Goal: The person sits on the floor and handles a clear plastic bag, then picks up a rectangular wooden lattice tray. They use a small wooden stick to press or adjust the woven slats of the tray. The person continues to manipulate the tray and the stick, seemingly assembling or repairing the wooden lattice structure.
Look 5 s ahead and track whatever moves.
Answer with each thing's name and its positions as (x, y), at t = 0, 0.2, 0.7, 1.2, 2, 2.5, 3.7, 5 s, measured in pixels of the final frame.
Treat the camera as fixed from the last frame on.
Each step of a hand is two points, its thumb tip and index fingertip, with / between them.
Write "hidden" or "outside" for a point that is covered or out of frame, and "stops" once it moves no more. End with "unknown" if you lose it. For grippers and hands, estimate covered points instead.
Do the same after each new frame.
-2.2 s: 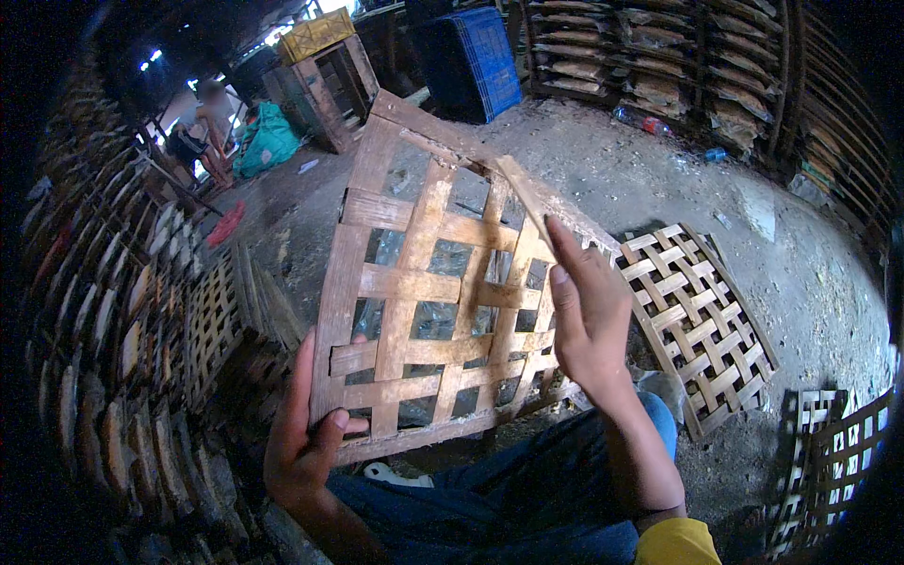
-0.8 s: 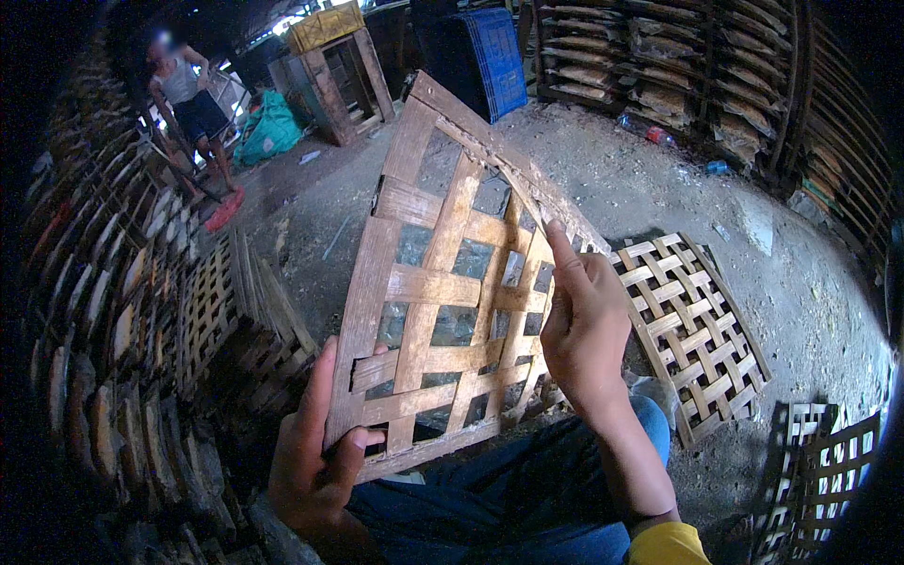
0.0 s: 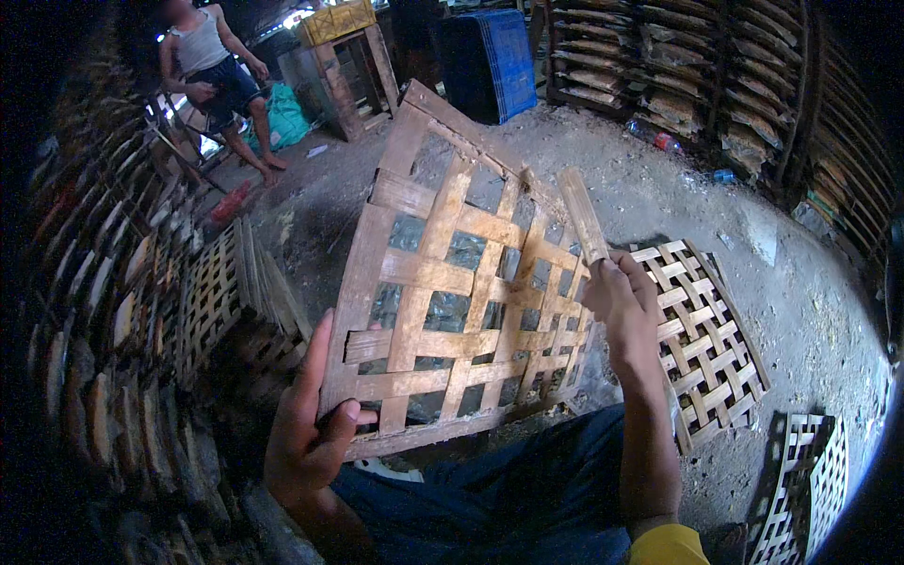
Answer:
small flat wooden stick: (583, 222) (575, 221) (541, 244) (566, 218) (485, 156) (483, 170) (474, 179) (574, 274)
left hand: (348, 409)/(325, 312) (346, 401)/(324, 304) (348, 397)/(326, 303) (364, 398)/(344, 313) (368, 404)/(351, 313) (361, 404)/(341, 314) (354, 406)/(331, 316) (350, 384)/(323, 300)
right hand: (612, 261)/(591, 262) (602, 260)/(580, 273) (574, 268)/(561, 256) (581, 259)/(584, 250) (523, 227)/(515, 175) (516, 239)/(509, 190) (505, 245)/(498, 198) (585, 247)/(585, 227)

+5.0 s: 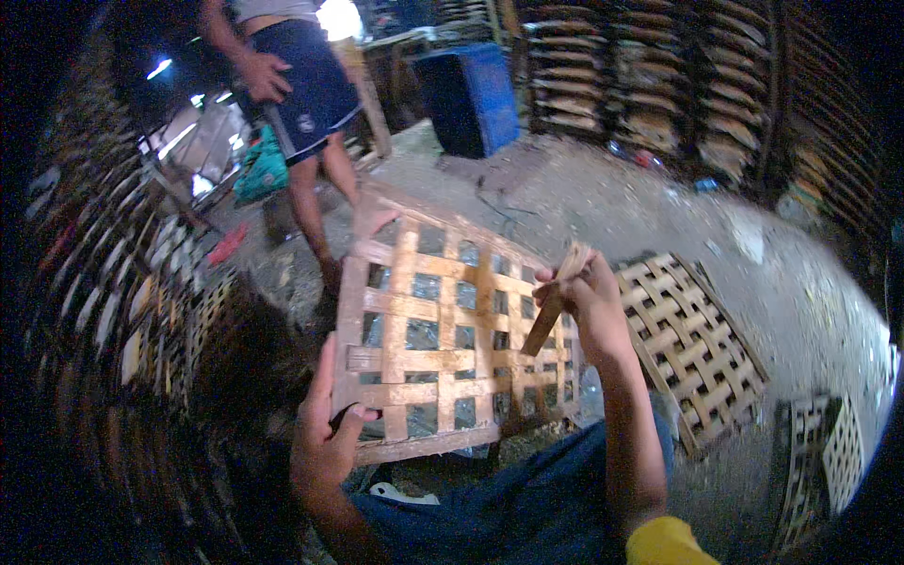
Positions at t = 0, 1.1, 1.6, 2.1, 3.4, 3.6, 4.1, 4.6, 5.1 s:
rectangular wooden lattice tray: (452, 325) hidden (471, 326) (456, 325) (462, 312) (452, 318) (440, 322) (449, 317) (458, 316)
small flat wooden stick: (555, 299) (657, 360) hidden hidden (663, 339) (634, 320) (453, 217) (521, 240) (505, 241)
right hand: (563, 273)/(562, 255) (680, 276)/(680, 250) unknown

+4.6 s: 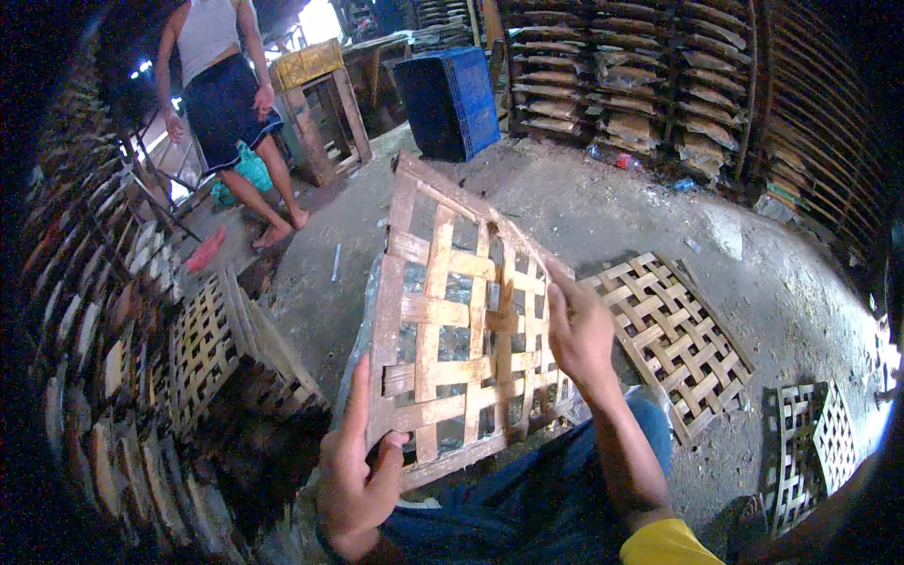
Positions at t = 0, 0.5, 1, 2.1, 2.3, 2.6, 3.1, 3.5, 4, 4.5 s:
small flat wooden stick: (525, 246) (508, 247) (519, 259) (535, 257) (552, 274) (563, 249) (546, 274) (555, 282) (564, 285) (548, 282)
left hand: (385, 439)/(354, 356) (387, 437)/(344, 354) (386, 432)/(341, 355) (389, 437)/(342, 355) (381, 434)/(333, 357) (381, 435)/(338, 351) (370, 444)/(324, 361) (367, 444)/(324, 361) (375, 445)/(330, 360) (368, 439)/(331, 364)
right hand: (549, 287)/(548, 260) (533, 286)/(529, 265) (541, 290)/(539, 272) (555, 289)/(553, 274) (562, 294)/(562, 283) (579, 280)/(575, 267) (568, 292)/(566, 282) (572, 298)/(573, 296) (577, 298)/(576, 294) (571, 300)/(568, 285)

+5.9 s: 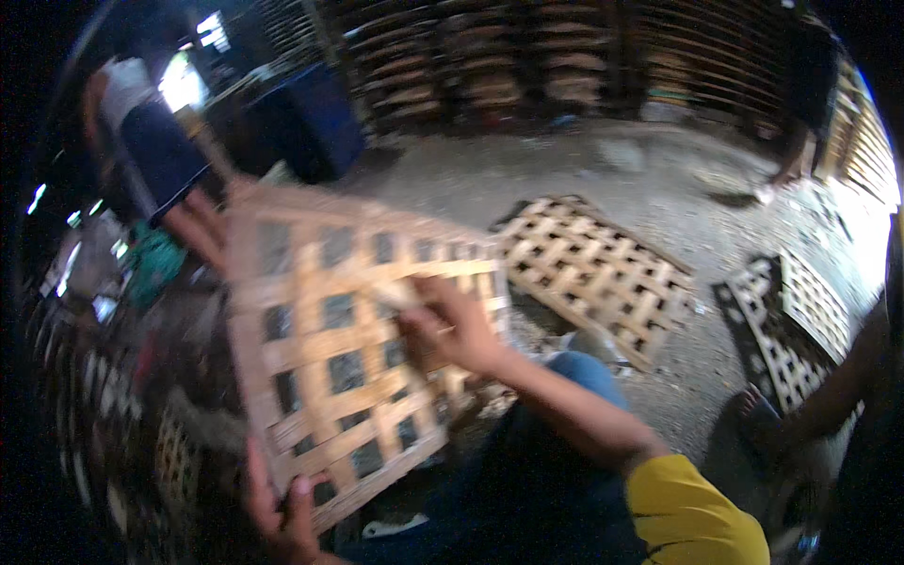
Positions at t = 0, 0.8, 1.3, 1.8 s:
rectangular wooden lattice tray: (360, 339) (375, 335) (376, 336) (404, 341)
small flat wooden stick: (397, 297) (407, 242) (399, 243) (467, 243)
left hand: (297, 481)/(243, 431) (321, 480)/(281, 423) (325, 478)/(284, 421) (344, 486)/(317, 435)
right hand: (407, 309)/(409, 282) (442, 274)/(444, 238) (425, 269)/(436, 240) (485, 280)/(489, 253)

